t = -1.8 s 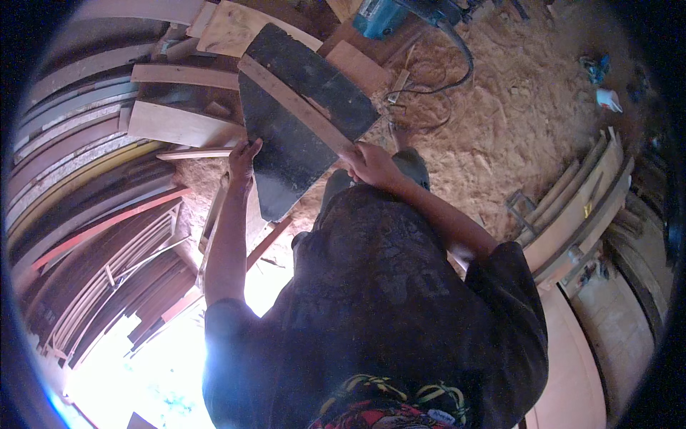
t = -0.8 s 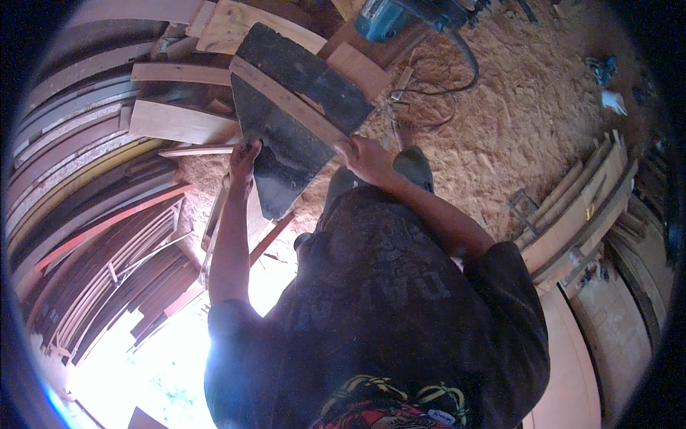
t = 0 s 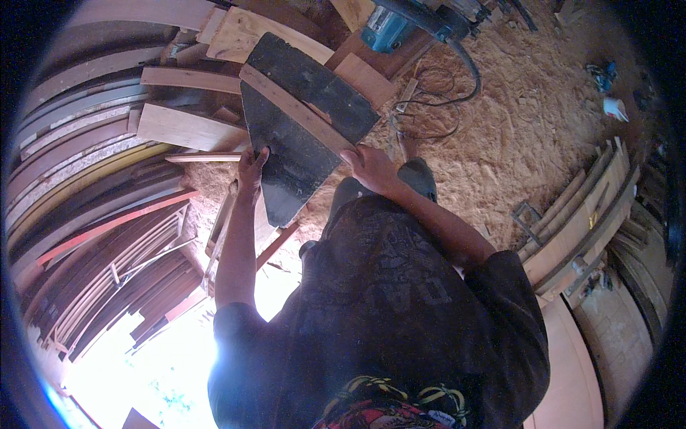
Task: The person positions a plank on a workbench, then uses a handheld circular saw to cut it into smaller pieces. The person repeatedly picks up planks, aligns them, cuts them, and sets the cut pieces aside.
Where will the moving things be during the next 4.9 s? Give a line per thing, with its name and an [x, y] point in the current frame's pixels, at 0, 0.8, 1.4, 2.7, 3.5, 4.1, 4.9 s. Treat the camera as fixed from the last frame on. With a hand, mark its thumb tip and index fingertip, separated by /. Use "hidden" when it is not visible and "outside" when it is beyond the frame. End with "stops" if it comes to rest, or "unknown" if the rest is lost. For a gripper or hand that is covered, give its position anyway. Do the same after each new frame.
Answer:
black saw guide with wooden handle: [300, 120] [299, 120] [299, 120] [298, 115] [304, 118] [306, 112] [316, 116]
blue circular saw: [420, 21] [420, 21] [420, 21] [420, 21] [420, 21] [417, 13] [372, 170]
left hand: [265, 149]/[264, 145] [267, 148]/[264, 143] [266, 150]/[263, 145] [317, 162]/[275, 129] [328, 163]/[288, 127] [334, 159]/[294, 122] [335, 153]/[295, 120]
right hand: [343, 154]/[349, 155] [344, 150]/[351, 156] [343, 152]/[351, 155] [345, 156]/[345, 148] [397, 32]/outside [432, 12]/[437, 7] [384, 182]/[388, 168]

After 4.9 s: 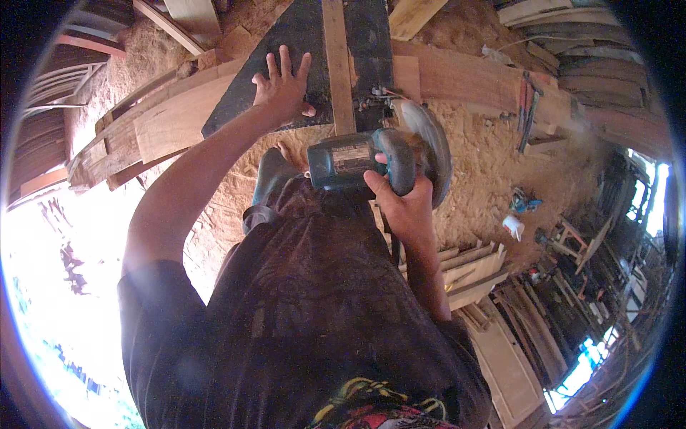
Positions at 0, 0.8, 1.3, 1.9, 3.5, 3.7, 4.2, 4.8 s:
black saw guide with wooden handle: [327, 66] [324, 64] [322, 58] [321, 52] [321, 65] [320, 66] [315, 67] [315, 57]
blue circular saw: [384, 159] [381, 139] [381, 119] [379, 83] [493, 76] [497, 79] [485, 78] [487, 82]
left hand: [310, 109]/[307, 54] [309, 111]/[308, 56] [300, 108]/[308, 59] [309, 111]/[308, 61] [302, 116]/[303, 58] stops
right hand: [372, 172]/[380, 163] [367, 159]/[380, 155] [365, 137]/[378, 136] [360, 94]/[377, 96] [489, 72]/[499, 75] [490, 76]/[504, 81] [476, 71]/[491, 75] [389, 93]/[414, 92]

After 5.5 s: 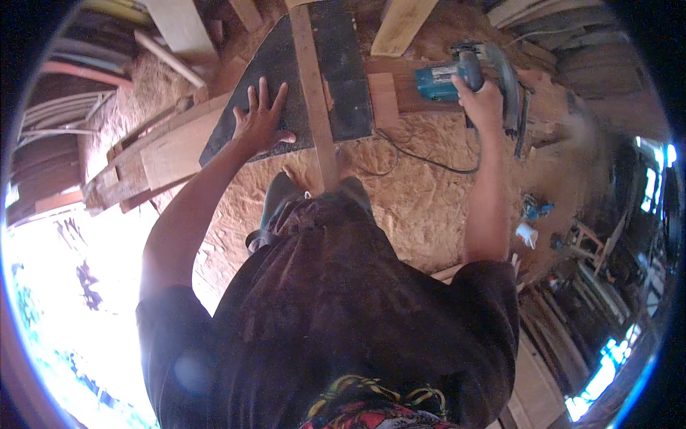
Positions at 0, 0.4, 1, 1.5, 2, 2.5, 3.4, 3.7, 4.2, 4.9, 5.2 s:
black saw guide with wooden handle: [302, 86] [304, 91] [308, 92] [307, 95] [307, 90] [306, 87] [300, 72] [307, 109] [303, 92] [298, 92] [299, 88]
blue circular saw: [469, 84] [471, 109] [372, 181] [360, 170] [353, 149] [347, 131] [333, 83] [326, 54] [400, 35] [467, 77] [469, 85]
left hand: [292, 139]/[284, 84] [295, 138]/[288, 83] [298, 133]/[290, 79] [298, 135]/[289, 81] [298, 137]/[291, 83] [281, 124]/[292, 86] [296, 145]/[289, 96] [295, 146]/[290, 95] [294, 140]/[289, 84] [286, 145]/[280, 89] [288, 145]/[281, 88]
right hand: [452, 79]/[467, 82] [480, 119]/[484, 109] [366, 192]/[377, 179] [348, 191]/[359, 185] [342, 172]/[356, 170] [337, 152]/[351, 150] [319, 96]/[338, 96] [310, 55]/[327, 55] [407, 33]/[414, 30] [455, 76]/[472, 79] [451, 74]/[476, 64]

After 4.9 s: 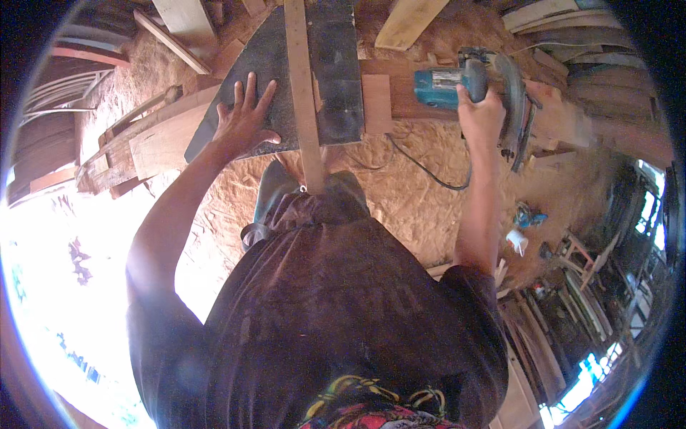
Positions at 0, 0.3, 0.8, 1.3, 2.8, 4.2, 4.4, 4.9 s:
black saw guide with wooden handle: [292, 86] [293, 81] [295, 84] [306, 79] [561, 209] [560, 228] [561, 217] [564, 203]
reddish wooden plank: [169, 144] [169, 144] [169, 144] [169, 144] [267, 102] [262, 67] [249, 70] [244, 89]
small rectangular wood offcut: [376, 104] [376, 104] [364, 91] [411, 105] hidden hidden hidden hidden
left hand: [276, 139]/[273, 81] [277, 139]/[274, 81] [283, 136]/[281, 79] [303, 130]/[294, 76] [255, 131]/[249, 89] [221, 99]/[233, 67] [219, 96]/[228, 68] [238, 115]/[236, 80]
right hand: [459, 85]/[477, 90] [454, 85]/[483, 77] [350, 102]/[378, 99] [408, 101]/[416, 103] [516, 251]/[507, 249] [513, 249]/[508, 248] [517, 243]/[513, 240] [523, 229]/[522, 227]

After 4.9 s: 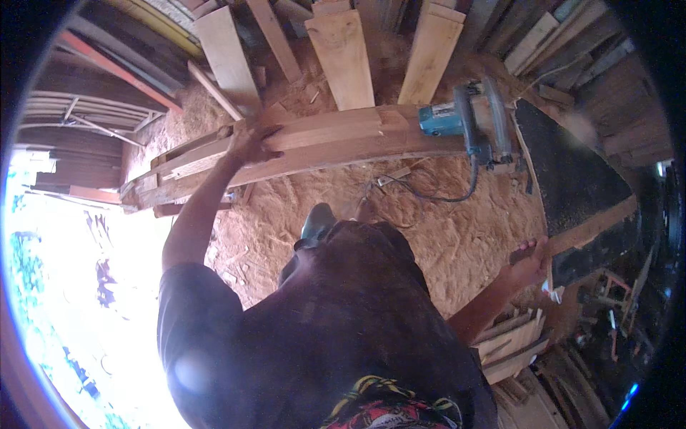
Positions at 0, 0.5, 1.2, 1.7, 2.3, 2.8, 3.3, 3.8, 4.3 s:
black saw guide with wooden handle: [577, 198] [580, 182] [602, 246] [591, 233] [585, 160] [576, 193] [582, 214] [572, 245] [553, 295]
reddish wooden plank: [284, 136] [294, 163] [312, 171] [298, 170] [277, 153] [261, 148] [252, 130] [304, 34] [366, 58]
left hand: [278, 156]/[278, 127] [292, 182]/[288, 146] [273, 188]/[278, 148] [269, 192]/[266, 146] [224, 199]/[219, 208] [248, 218]/[256, 225] [227, 181]/[224, 200] [302, 12]/outside [392, 42]/[397, 36]
right hand: [543, 238]/[542, 237] [549, 228]/[544, 226] [549, 280]/[549, 278] [545, 264]/[536, 265] [539, 204]/[540, 204] [540, 221]/[539, 220] [545, 241]/[543, 239] [538, 272]/[527, 272] [517, 325]/[503, 323]

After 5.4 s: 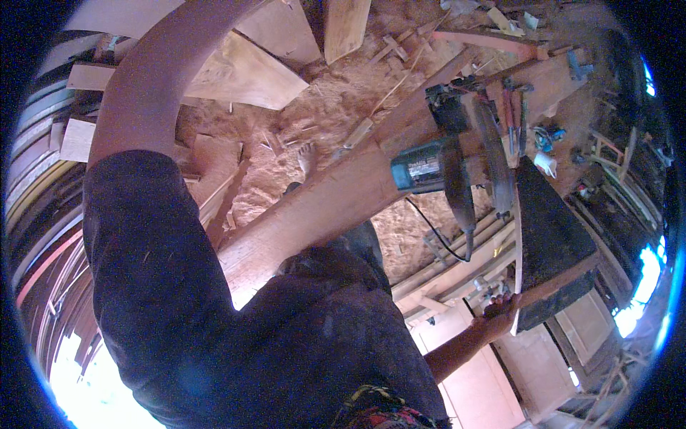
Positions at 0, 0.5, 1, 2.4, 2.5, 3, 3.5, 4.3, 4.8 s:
black saw guide with wooden handle: [552, 252] [555, 245] [563, 240] [579, 217] [580, 219] [572, 277] [527, 325] [471, 372] [554, 244]
wide yellowish knotted plank: [247, 75] [247, 75] [235, 72] [253, 296] [255, 298] [257, 290] [249, 298] [219, 226] [213, 204]
left hand: outside outside [221, 81]/[189, 55] [269, 331]/[254, 330] [269, 333]/[259, 333] [283, 325]/[275, 328] [302, 342]/[295, 337] [228, 313]/[230, 308] [204, 305]/[214, 301]
right hand: [523, 295]/[511, 296] [521, 291]/[511, 291] [528, 284]/[518, 283] [551, 252]/[547, 239] [548, 254]/[548, 240] [531, 288]/[525, 284] [508, 308]/[503, 295] [469, 355]/[475, 339] [516, 291]/[520, 273]

